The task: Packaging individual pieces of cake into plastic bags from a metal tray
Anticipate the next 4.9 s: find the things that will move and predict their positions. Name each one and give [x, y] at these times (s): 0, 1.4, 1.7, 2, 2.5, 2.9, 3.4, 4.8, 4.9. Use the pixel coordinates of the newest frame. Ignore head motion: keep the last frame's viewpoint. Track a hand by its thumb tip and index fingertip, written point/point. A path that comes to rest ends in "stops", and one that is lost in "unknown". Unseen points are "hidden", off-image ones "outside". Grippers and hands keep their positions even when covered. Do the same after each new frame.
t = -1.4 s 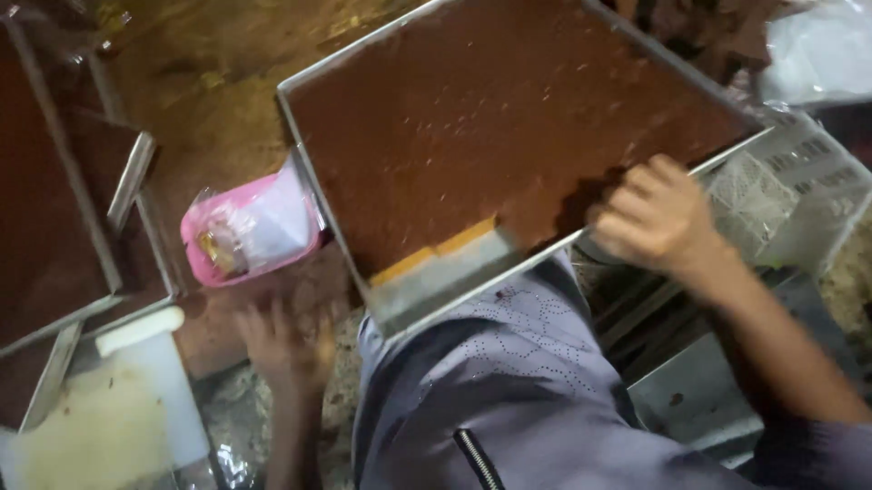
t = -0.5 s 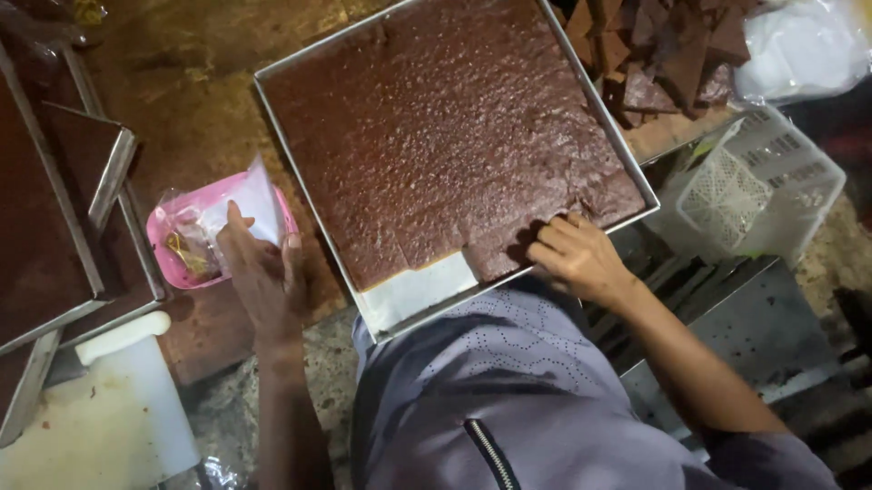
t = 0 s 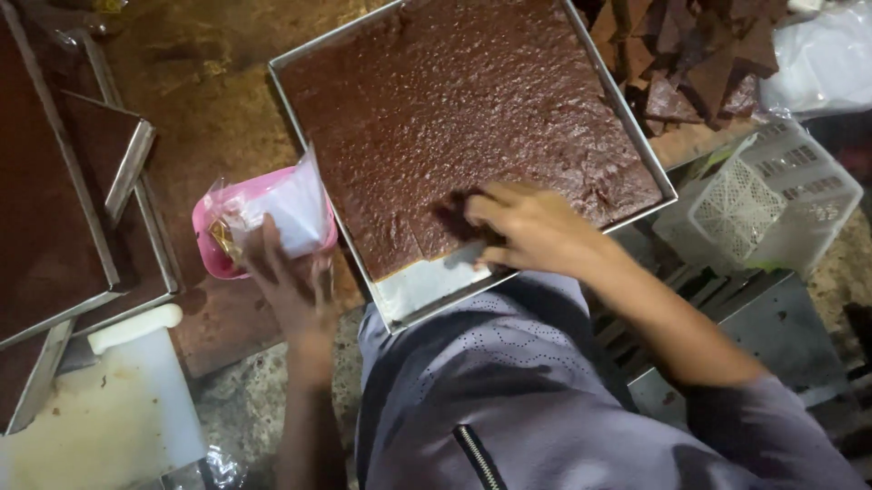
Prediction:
triangular brown cake piece: [461, 229] [475, 165] [477, 161] [472, 163] [457, 186] [457, 174] [426, 159] hidden hidden
clear plastic bag: hidden hidden hidden hidden [298, 177] [369, 149] [391, 147] hidden hidden
triangular brown cake piece: hidden hidden hidden hidden hidden hidden hidden [394, 230] [398, 199]
left hand: [323, 261]/[266, 219] [290, 248]/[288, 246] [305, 218]/[294, 199] [318, 214]/[304, 204] [331, 211]/[339, 186] [432, 210]/[436, 134] [455, 215]/[470, 144] [309, 190]/[310, 187] [299, 199]/[311, 190]
right hand: [484, 271]/[478, 226] [497, 193]/[496, 142] [493, 192]/[497, 136] [493, 194]/[493, 143] [480, 204]/[477, 178] [470, 189]/[457, 168] [465, 213]/[460, 205] [414, 244]/[408, 213] [432, 210]/[428, 193]

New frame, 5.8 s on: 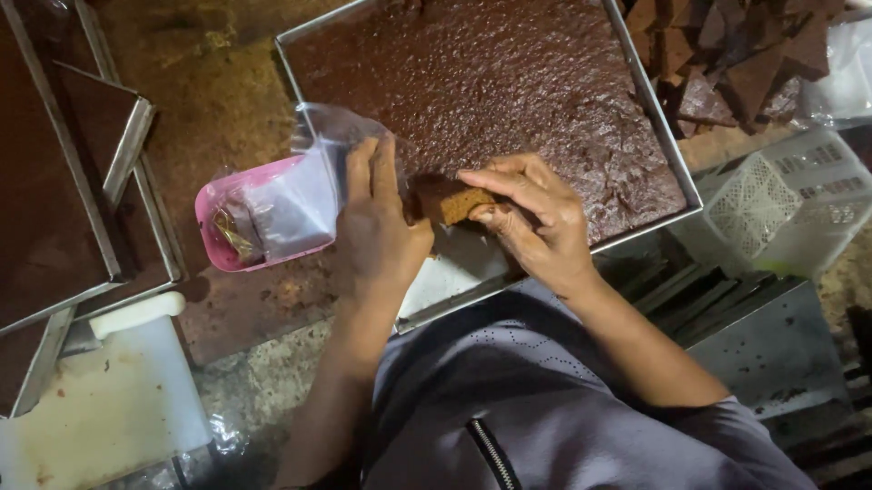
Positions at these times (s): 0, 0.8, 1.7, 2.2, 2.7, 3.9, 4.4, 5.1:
triangular brown cake piece: hidden [400, 240] [444, 190] hidden hidden hidden hidden hidden
triangular brown cake piece: hidden hidden hidden hidden outside outside [497, 157] hidden
left hand: [409, 209]/[393, 132] [290, 198]/[285, 160] [421, 212]/[422, 157] [320, 201]/[301, 158] [330, 215]/[332, 213] [315, 204]/[320, 181] [476, 209]/[488, 145] [319, 196]/[321, 196]

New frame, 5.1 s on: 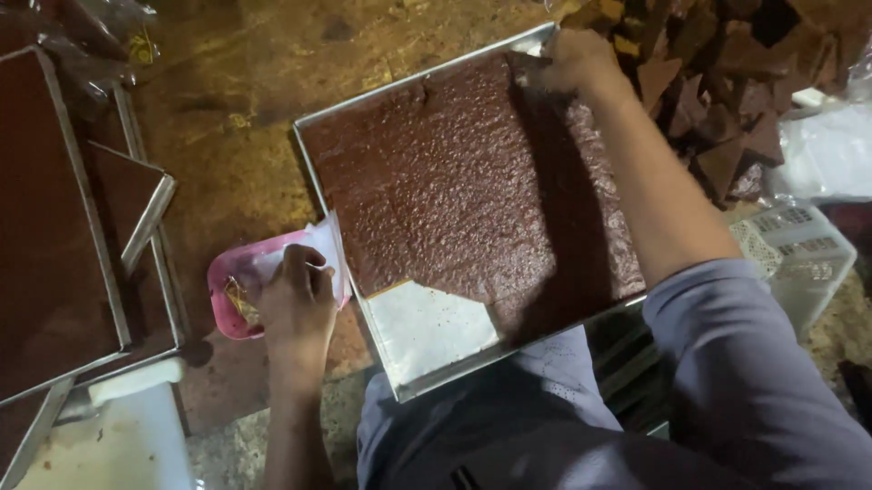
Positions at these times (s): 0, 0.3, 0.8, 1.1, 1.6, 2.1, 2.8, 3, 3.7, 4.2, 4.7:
triangular brown cake piece: [531, 68] [527, 101] [480, 240] [499, 182] hidden hidden hidden hidden hidden hidden hidden
clear plastic bag: hidden hidden [393, 211] [508, 177] hidden hidden hidden hidden hidden hidden hidden
triangular brown cake piece: hidden hidden hidden hidden [550, 92] [488, 259] [449, 252] [509, 249] hidden hidden hidden
clear plastic bag: hidden hidden hidden hidden hidden [307, 238] [458, 252] [506, 246] hidden hidden hidden
clear plastic bag: hidden hidden hidden hidden hidden hidden [382, 198] [438, 255] [426, 184] [455, 233] [400, 221]
triangular brown cake piece: hidden hidden hidden hidden hidden hidden hidden hidden [475, 77] [475, 77] [496, 62]
left hand: [321, 265]/[322, 265] [306, 273]/[324, 247] [460, 275]/[458, 222] [402, 279]/[410, 239] [325, 274]/[322, 275] [337, 277]/[346, 244] [495, 301]/[511, 245] [426, 258]/[427, 213] [432, 212]/[436, 215] [436, 245]/[420, 237] [398, 231]/[406, 227]
right hand: [526, 79]/[549, 71] [525, 118]/[516, 89] [458, 264]/[476, 216] [512, 132]/[504, 112] [561, 117]/[563, 83] [512, 278]/[502, 228] [475, 280]/[455, 260] [524, 251]/[493, 259] [469, 202]/[431, 157] [477, 224]/[468, 220] [483, 61]/[502, 50]

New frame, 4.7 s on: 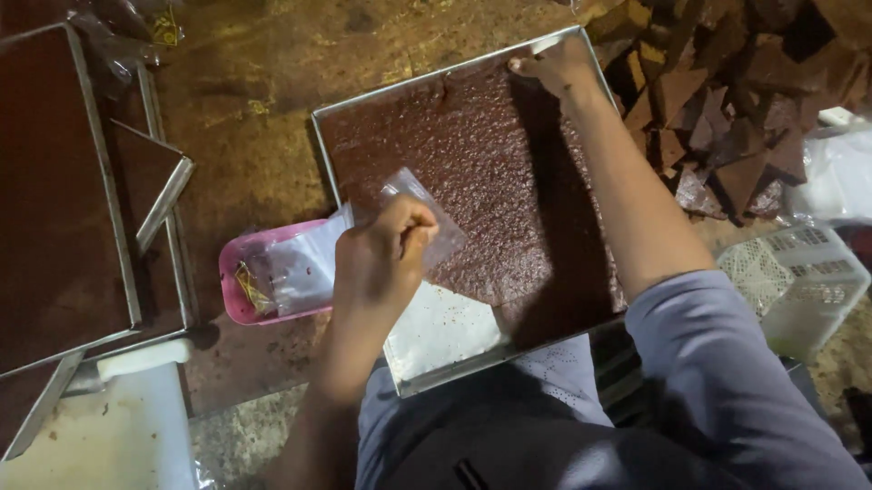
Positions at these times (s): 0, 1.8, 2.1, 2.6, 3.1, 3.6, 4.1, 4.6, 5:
triangular brown cake piece: hidden [565, 118] [560, 107] [479, 286] [482, 241] hidden hidden hidden hidden
clear plastic bag: hidden hidden hidden [377, 218] [469, 222] hidden hidden hidden hidden
triangular brown cake piece: hidden hidden hidden hidden hidden [501, 81] [486, 247] [483, 262] [498, 240]
clear plastic bag: hidden hidden hidden hidden hidden hidden [316, 227] [338, 204] [430, 214]
left hand: [419, 228]/[427, 225] [331, 270]/[337, 239] [337, 258]/[336, 260] [404, 279]/[407, 228] [480, 297]/[507, 249] [325, 264]/[328, 259] [356, 265]/[364, 241] [378, 261]/[378, 218] [480, 281]/[494, 225]
right hand: [510, 63]/[530, 53] [592, 77]/[583, 82] [550, 116]/[575, 107] [502, 300]/[479, 249] [491, 229]/[478, 214] [504, 104]/[524, 86] [510, 267]/[488, 210] [501, 276]/[497, 244] [480, 266]/[490, 242]

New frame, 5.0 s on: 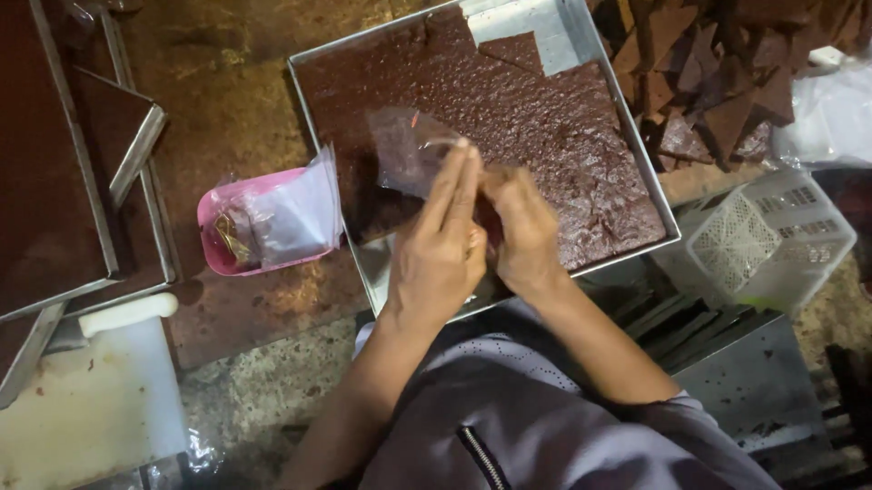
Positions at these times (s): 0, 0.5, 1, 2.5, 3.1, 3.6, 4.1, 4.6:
triangular brown cake piece: [484, 184] [524, 165] hidden hidden hidden hidden hidden hidden
clear plastic bag: [413, 150] [516, 155] hidden hidden hidden hidden hidden hidden
triangular brown cake piece: hidden hidden hidden [593, 91] [464, 176] [464, 207] [483, 175] hidden
clear plastic bag: hidden hidden hidden hidden [381, 167] [413, 160] [477, 183] hidden
left hand: [466, 222]/[477, 157] [344, 193]/[355, 164] [311, 219]/[316, 208] [312, 217]/[319, 203] [443, 228]/[439, 162] [456, 237]/[462, 161] [511, 260]/[534, 226] [315, 219]/[320, 195]
right hand: [467, 210]/[476, 186] [563, 128]/[559, 147] [526, 86]/[524, 45] [580, 93]/[596, 54] [464, 192]/[482, 155] [471, 220]/[482, 186] [493, 236]/[490, 215] [620, 65]/[610, 72]

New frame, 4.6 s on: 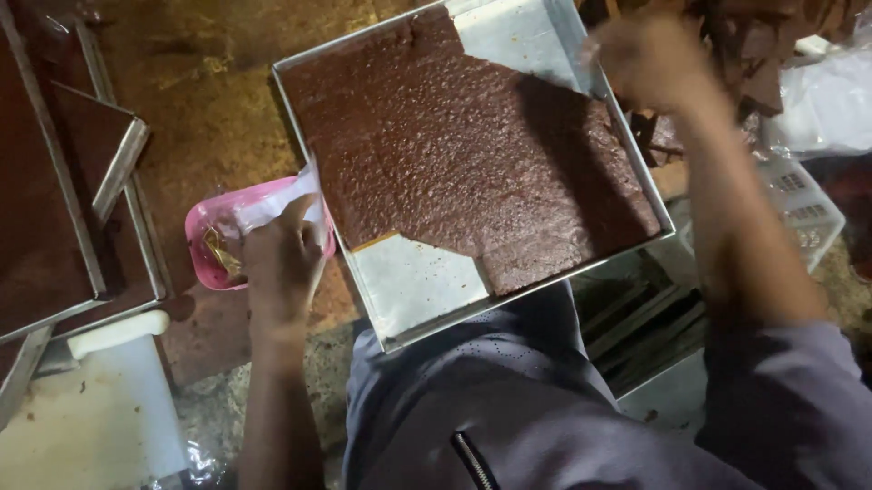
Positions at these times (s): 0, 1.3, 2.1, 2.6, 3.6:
triangular brown cake piece: hidden hidden [513, 68] [459, 216] hidden
left hand: [307, 225]/[311, 200] [304, 208]/[296, 179] [295, 227]/[305, 207] [426, 238]/[412, 143] [310, 218]/[306, 201]
right hand: [609, 57]/[600, 65] [544, 21]/outside [487, 100]/[494, 66] [467, 233]/[462, 190] [539, 94]/[483, 64]

